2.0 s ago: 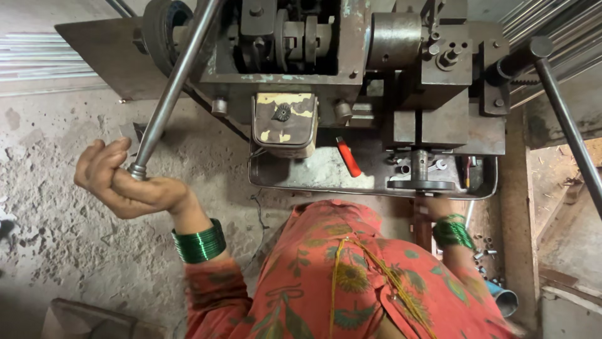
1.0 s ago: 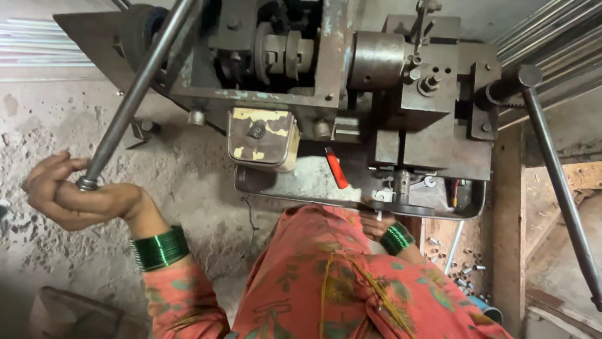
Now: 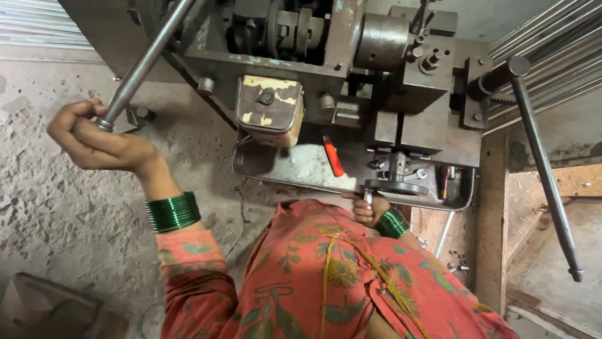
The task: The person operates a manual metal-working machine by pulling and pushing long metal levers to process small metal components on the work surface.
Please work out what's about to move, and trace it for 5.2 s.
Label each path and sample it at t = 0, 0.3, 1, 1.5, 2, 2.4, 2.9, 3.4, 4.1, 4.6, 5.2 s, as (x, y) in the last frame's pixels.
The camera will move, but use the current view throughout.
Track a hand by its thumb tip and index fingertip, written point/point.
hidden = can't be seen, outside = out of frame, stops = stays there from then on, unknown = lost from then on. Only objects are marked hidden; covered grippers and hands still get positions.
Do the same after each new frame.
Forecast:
long steel lever: (148, 57) (151, 57) (243, 63) (174, 49) (157, 39) (153, 38) (142, 38) (276, 49) (220, 51) (158, 56) (148, 52)
left hand: (74, 122)/(84, 108) (86, 128)/(92, 113) (261, 161)/(272, 160) (124, 126)/(133, 121) (75, 117)/(86, 106) (67, 110)/(78, 103) (56, 119)/(66, 108) (295, 168)/(312, 158) (193, 146)/(204, 139) (91, 127)/(106, 119) (84, 120)/(93, 112)
right hand: (352, 193)/(335, 192) (430, 183)/(405, 200) (374, 193)/(393, 169) (415, 200)/(428, 176) (414, 181)/(389, 198) (393, 179)/(388, 192) (406, 175)/(402, 191) (371, 189)/(380, 196) (367, 192)/(371, 205) (401, 180)/(403, 194) (355, 185)/(347, 196)

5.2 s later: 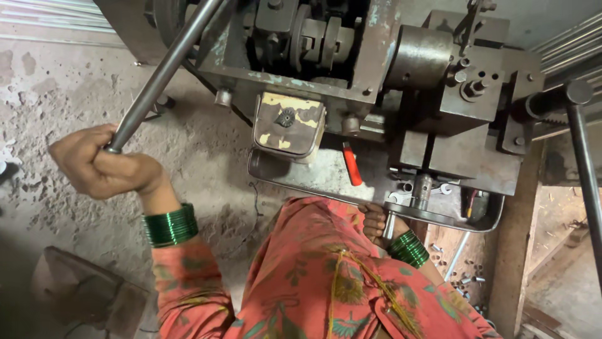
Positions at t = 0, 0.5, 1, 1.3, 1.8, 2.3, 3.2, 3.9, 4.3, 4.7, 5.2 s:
long steel lever: (165, 72) (147, 82) (164, 83) (303, 122) (266, 114) (259, 93) (165, 55) (155, 73) (254, 102) (341, 111) (259, 93)
metal handwheel with crank handle: (418, 214) (416, 207) (411, 202) (415, 204) (413, 206) (413, 208) (417, 216) (410, 205) (413, 209) (425, 207) (419, 206)
left hand: (98, 147)/(107, 137) (83, 145)/(97, 137) (101, 163)/(119, 153) (320, 247)/(340, 236) (268, 230)/(288, 228) (241, 207)/(255, 209) (82, 141)/(92, 133) (80, 146)/(93, 132) (225, 201)/(241, 191) (396, 247)/(410, 237) (246, 221)/(262, 212)
right hand: (373, 200)/(364, 213) (370, 193)/(349, 215) (452, 207)/(418, 228) (372, 208)/(369, 217) (426, 217)/(442, 197) (373, 204)/(364, 215) (364, 206)/(355, 213) (373, 201)/(357, 208) (438, 212)/(416, 213) (406, 211)/(404, 219) (381, 207)/(374, 212)

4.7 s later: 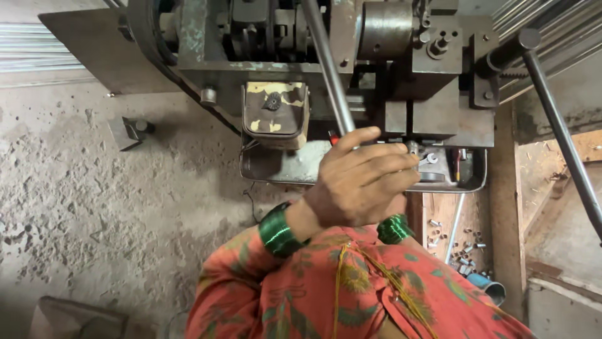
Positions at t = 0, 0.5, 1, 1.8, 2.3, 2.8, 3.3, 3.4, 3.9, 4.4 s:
long steel lever: (328, 66) (252, 60) (234, 50) (158, 59) (160, 61) (226, 41) (283, 54) (274, 54) (220, 46) (161, 51)
metal handwheel with crank handle: (419, 176) (412, 175) (411, 182) (411, 185) (414, 188) (413, 180) (411, 180) (413, 183) (416, 178) (411, 185)
left hand: (400, 182)/(411, 169) (258, 184)/(271, 174) (207, 179)/(225, 173) (71, 155)/(77, 145) (74, 158)/(87, 147) (181, 167)/(206, 160) (320, 183)/(337, 181) (294, 188)/(313, 186) (183, 172)/(196, 160) (78, 153)/(85, 139)
right hand: (401, 183)/(401, 192) (377, 183)/(371, 190) (367, 187)/(376, 194) (442, 167)/(411, 192) (415, 161)/(406, 181) (441, 174)/(415, 191) (426, 195)/(440, 176) (425, 192)/(435, 168) (395, 179)/(377, 192) (400, 169)/(398, 183)

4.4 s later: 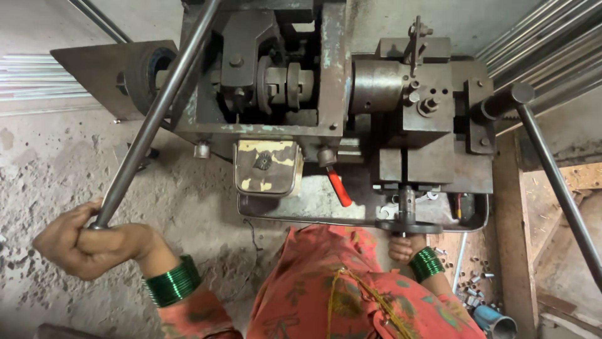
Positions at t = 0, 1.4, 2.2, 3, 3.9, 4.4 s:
long steel lever: (155, 118) (298, 171) (179, 161) (139, 144) (124, 145) (277, 190)
left hand: (75, 228)/(81, 214) (358, 283)/(377, 282) (139, 256)/(150, 245) (63, 245)/(72, 227) (58, 234)/(68, 219) (329, 286)/(341, 288)
right hand: (398, 208)/(395, 225) (367, 231)/(371, 229) (428, 233)/(433, 207) (412, 219)/(393, 250) (431, 211)/(412, 220) (364, 242)/(368, 226)

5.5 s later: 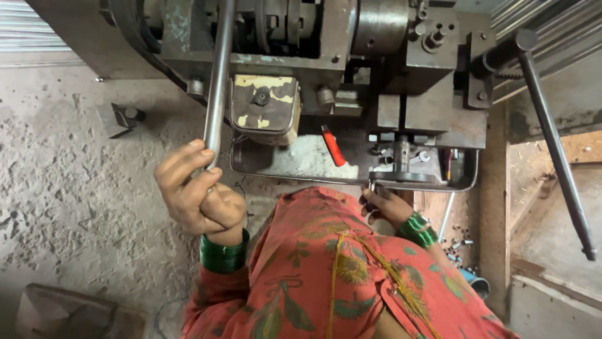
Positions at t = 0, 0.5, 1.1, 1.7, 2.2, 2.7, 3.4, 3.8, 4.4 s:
long steel lever: (217, 83) (126, 71) (119, 70) (216, 101) (255, 103) (176, 95) (129, 82) (126, 72) (134, 90)
left hand: (206, 181)/(211, 169) (62, 147)/(62, 128) (61, 136)/(67, 126) (226, 187)/(238, 180) (288, 185)/(295, 184) (153, 167)/(162, 155) (74, 160)/(82, 143) (64, 146)/(69, 127) (85, 146)/(85, 128)
right hand: (367, 192)/(364, 198) (388, 173)/(379, 193) (433, 159)/(409, 191) (379, 172)/(371, 186) (395, 184)/(409, 161) (368, 185)/(364, 173) (357, 185)/(355, 190) (422, 164)/(393, 193) (405, 163)/(387, 182)

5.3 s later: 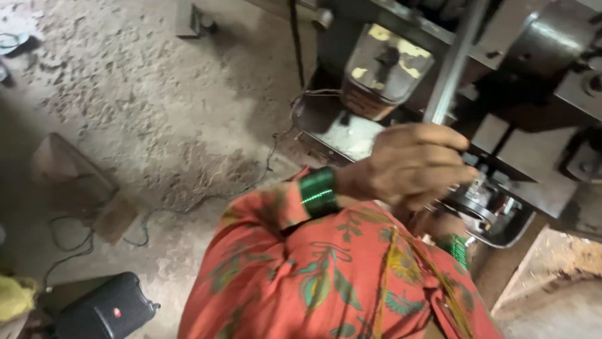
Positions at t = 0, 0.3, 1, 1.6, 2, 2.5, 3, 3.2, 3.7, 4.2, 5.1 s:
long steel lever: (457, 58) (423, 42) (299, 21) (289, 14) (302, 1) (288, 10) (254, 10) (271, 5) (274, 6) (385, 44) (412, 45)
metal handwheel with crank handle: (468, 210) (472, 201) (478, 192) (476, 187) (472, 191) (455, 206) (451, 215) (452, 232) (454, 231) (456, 222) (463, 222)
left hand: (454, 178)/(473, 167) (425, 163)/(437, 157) (263, 58)/(263, 37) (250, 47)/(242, 25) (255, 45)/(262, 28) (229, 60)/(236, 44) (177, 70)/(174, 38) (190, 51)/(194, 19) (204, 41)/(215, 8) (321, 129)/(338, 113) (354, 141)/(371, 136)
right hand: (433, 205)/(438, 192) (473, 220)/(468, 217) (396, 189)/(394, 170) (429, 203)/(427, 181) (451, 201)/(452, 185) (459, 213)/(454, 227) (408, 192)/(400, 194) (401, 208)/(395, 212) (449, 232)/(439, 239) (423, 212)/(414, 209) (414, 211)/(411, 203)

